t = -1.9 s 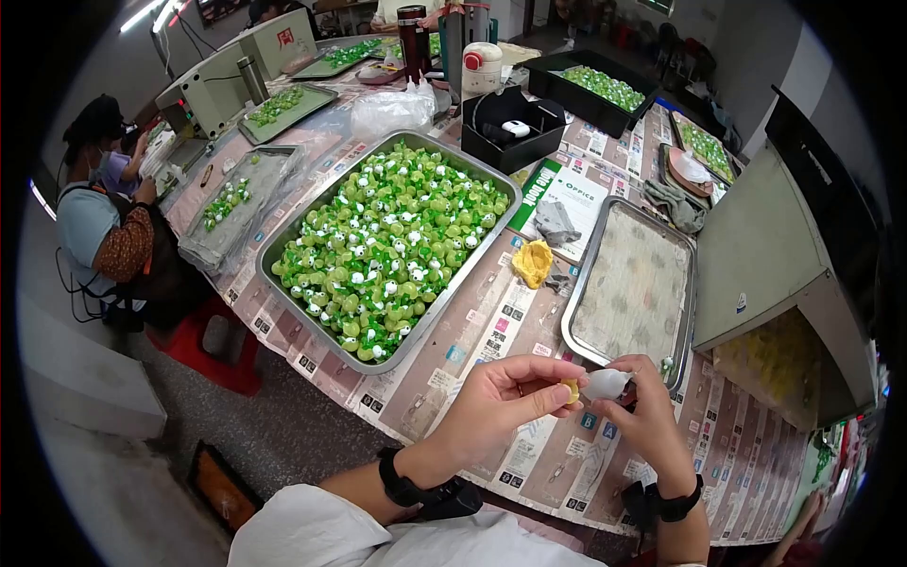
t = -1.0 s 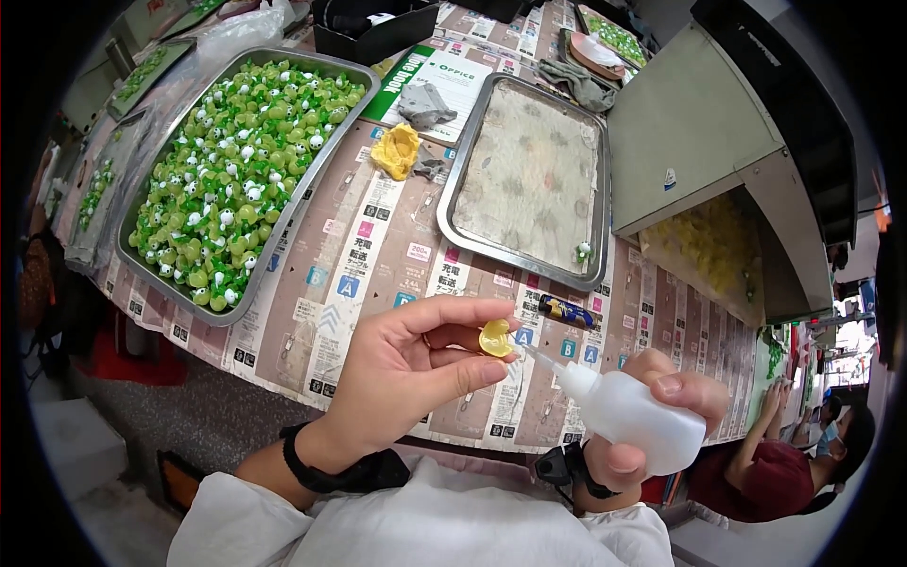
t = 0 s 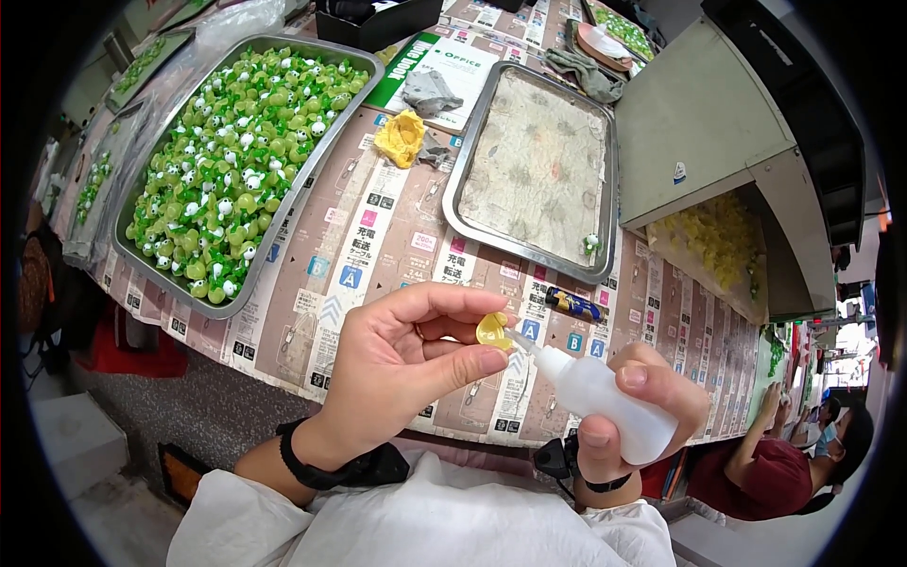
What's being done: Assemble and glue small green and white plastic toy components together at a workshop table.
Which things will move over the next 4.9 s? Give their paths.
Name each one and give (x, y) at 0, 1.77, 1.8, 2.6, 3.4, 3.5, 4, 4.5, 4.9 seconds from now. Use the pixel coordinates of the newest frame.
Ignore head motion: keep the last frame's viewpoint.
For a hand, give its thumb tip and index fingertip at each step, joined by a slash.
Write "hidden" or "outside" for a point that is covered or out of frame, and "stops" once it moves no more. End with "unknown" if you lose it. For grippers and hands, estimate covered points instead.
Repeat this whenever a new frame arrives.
white plastic glue bottle: (612, 405) (627, 417) (627, 417) (645, 422) (635, 418) (635, 417) (685, 387) (516, 279) (511, 278)
translucent yellow toy shell: (493, 333) (500, 354) (500, 354) (495, 357) (493, 352) (493, 353) (489, 361) (425, 299) (434, 306)
left hand: (498, 364)/(496, 302) (498, 380)/(512, 332) (497, 380)/(511, 332) (497, 381)/(507, 337) (496, 381)/(501, 321) (494, 385)/(503, 325) (487, 388)/(499, 341) (422, 328)/(431, 266) (428, 330)/(434, 268)
right hand: (558, 423)/(631, 372) (589, 457)/(642, 380) (588, 459)/(642, 381) (629, 461)/(671, 381) (592, 455)/(651, 378) (588, 458)/(649, 380) (715, 420)/(728, 337) (515, 297)/(536, 239) (611, 249)/(602, 229)

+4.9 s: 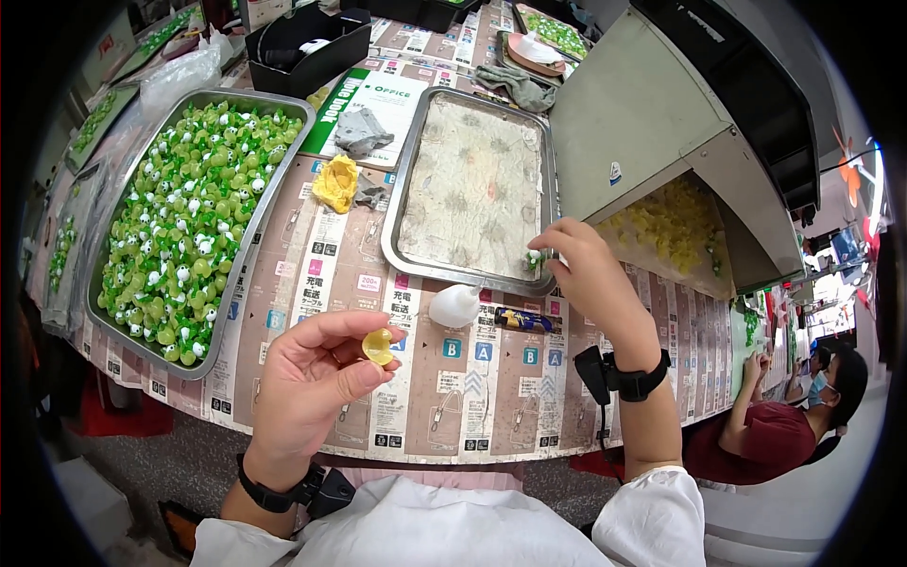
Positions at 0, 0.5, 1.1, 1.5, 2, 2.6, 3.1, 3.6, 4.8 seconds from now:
translucent yellow toy shell: (378, 347) (420, 361) (449, 383) (450, 377) (439, 376) (447, 384) (446, 413) (467, 417) (475, 426)
small green and white toy body: (534, 258) (545, 262) (475, 394) (452, 384) (435, 380) (446, 392) (438, 418) (462, 427) (472, 435)
left hand: (376, 371)/(374, 313) (421, 387)/(419, 325) (449, 410)/(456, 357) (457, 406)/(466, 350) (447, 397)/(450, 339) (443, 397)/(447, 356) (443, 411)/(405, 375) (462, 416)/(421, 381) (465, 433)/(426, 385)
right hand: (555, 259)/(543, 241) (549, 275)/(547, 256) (509, 397)/(510, 369) (492, 393)/(484, 368) (484, 391)/(471, 370) (476, 410)/(474, 381) (456, 428)/(456, 398) (453, 450)/(472, 407) (469, 447)/(475, 400)

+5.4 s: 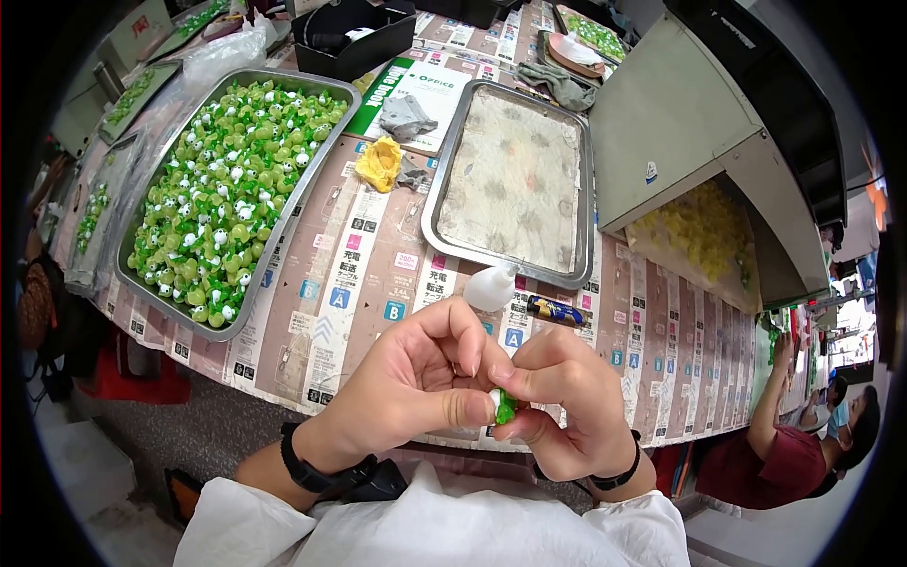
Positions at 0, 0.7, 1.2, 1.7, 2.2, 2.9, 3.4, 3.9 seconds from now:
translucent yellow toy shell: (500, 405) (411, 294) hidden hidden hidden hidden hidden hidden
small green and white toy body: (503, 407) (413, 294) hidden hidden hidden hidden hidden hidden
left hand: (491, 409)/(463, 362) (404, 299)/(384, 286) (188, 207)/(186, 183) (191, 193)/(196, 168) (185, 212)/(193, 201) (340, 306)/(351, 295) (315, 304)/(327, 287) (340, 312)/(349, 297)
right hand: (486, 432)/(499, 388) (476, 365)/(486, 300) (603, 311)/(603, 305) (603, 305)/(604, 301) (628, 307)/(630, 295) (635, 270)/(621, 263) (612, 261)/(594, 254) (637, 281)/(618, 275)

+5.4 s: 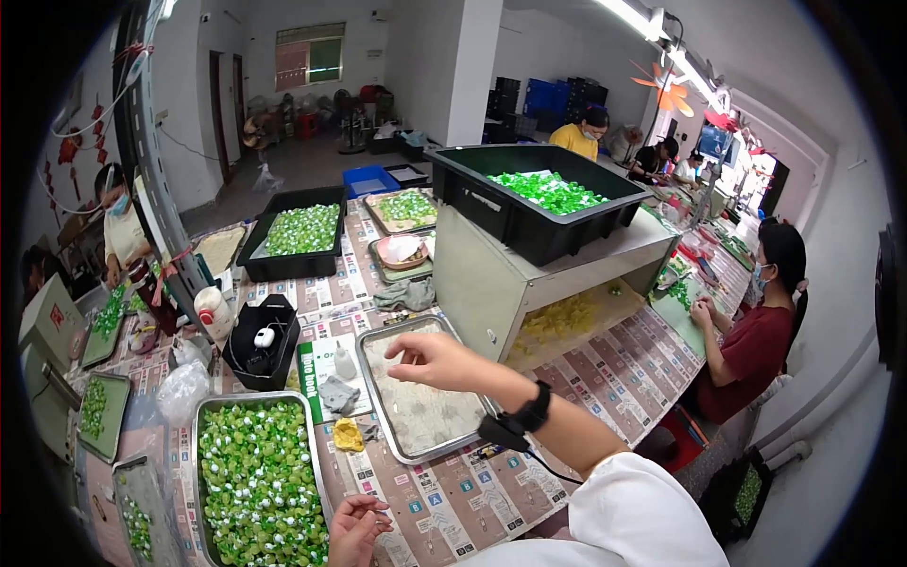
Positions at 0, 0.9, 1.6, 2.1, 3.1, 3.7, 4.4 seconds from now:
shallow metal tray with stained liner: (425, 397) (425, 397) (422, 415) (430, 433) (444, 454) (463, 459) (467, 466)
black plastic bin with foam liner and green toy parts: (543, 196) (540, 200) (580, 214) (655, 273) (668, 433) (664, 437) (662, 451)
left hand: (370, 513)/(373, 498) (373, 455)/(361, 449) (388, 482)/(369, 464) (387, 502)/(369, 480) (390, 520)/(366, 483) (411, 526)/(389, 488) (426, 531)/(404, 492)
right hand: (391, 374)/(391, 358) (608, 184)/(609, 205) (663, 207)/(660, 213) (756, 266)/(749, 270) (751, 419)/(742, 422) (754, 421)/(743, 423) (758, 436)/(751, 434)

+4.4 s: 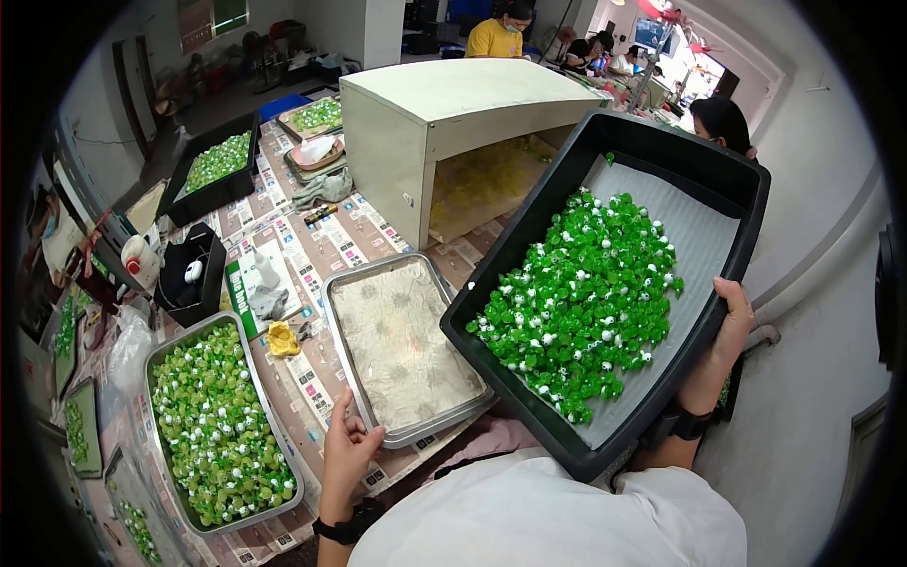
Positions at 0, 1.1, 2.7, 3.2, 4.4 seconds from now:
black plastic bin with foam liner and green toy parts: (612, 286) (597, 258) (556, 225) (559, 218) (587, 171)
left hand: (381, 431)/(351, 392) (397, 438)/(365, 402) (397, 432)/(373, 406) (396, 430)/(379, 420) (380, 430)/(365, 411)
right hand: (727, 282)/(718, 281) (710, 243)/(705, 247) (666, 207)/(693, 248) (685, 190)/(682, 185) (601, 213)/(652, 261)

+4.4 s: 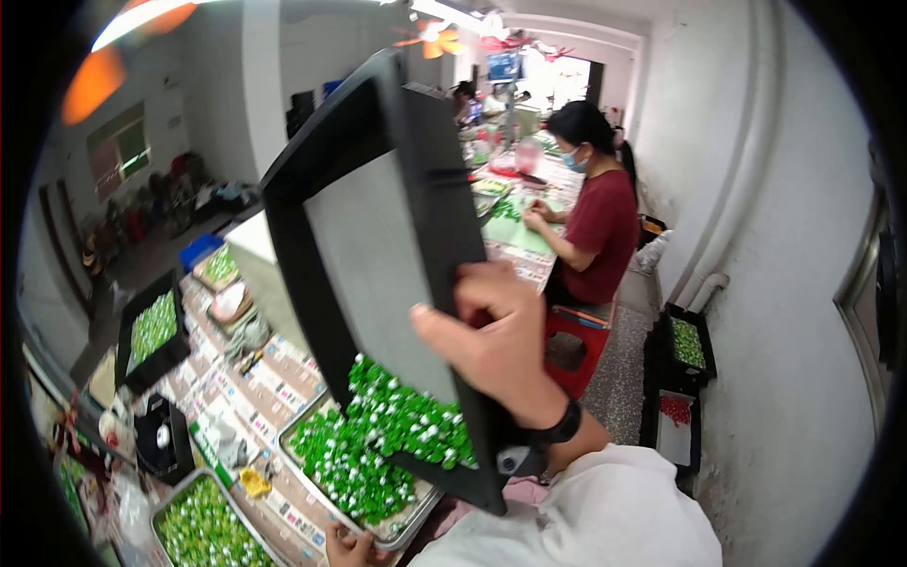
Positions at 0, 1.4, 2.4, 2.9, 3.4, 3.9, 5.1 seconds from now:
shallow metal tray with stained liner: (357, 468) (353, 466) (355, 462) (357, 462) (345, 456) (314, 447) (327, 438)
black plastic bin with foam liner and green toy parts: (397, 283) (390, 319) (429, 313) (457, 311) (528, 308) (579, 333) (531, 349)
left hand: (367, 532)/(348, 520) (374, 523)/(356, 522) (367, 525)/(350, 525) (367, 527)/(349, 525) (347, 525)/(332, 520) (314, 512)/(295, 506) (327, 505)/(307, 507)
right hand: (423, 313)/(488, 331) (456, 293)/(510, 309) (522, 254)/(524, 255) (559, 245)/(554, 254) (618, 287)/(612, 280) (656, 337)/(652, 331) (605, 357)/(598, 358)

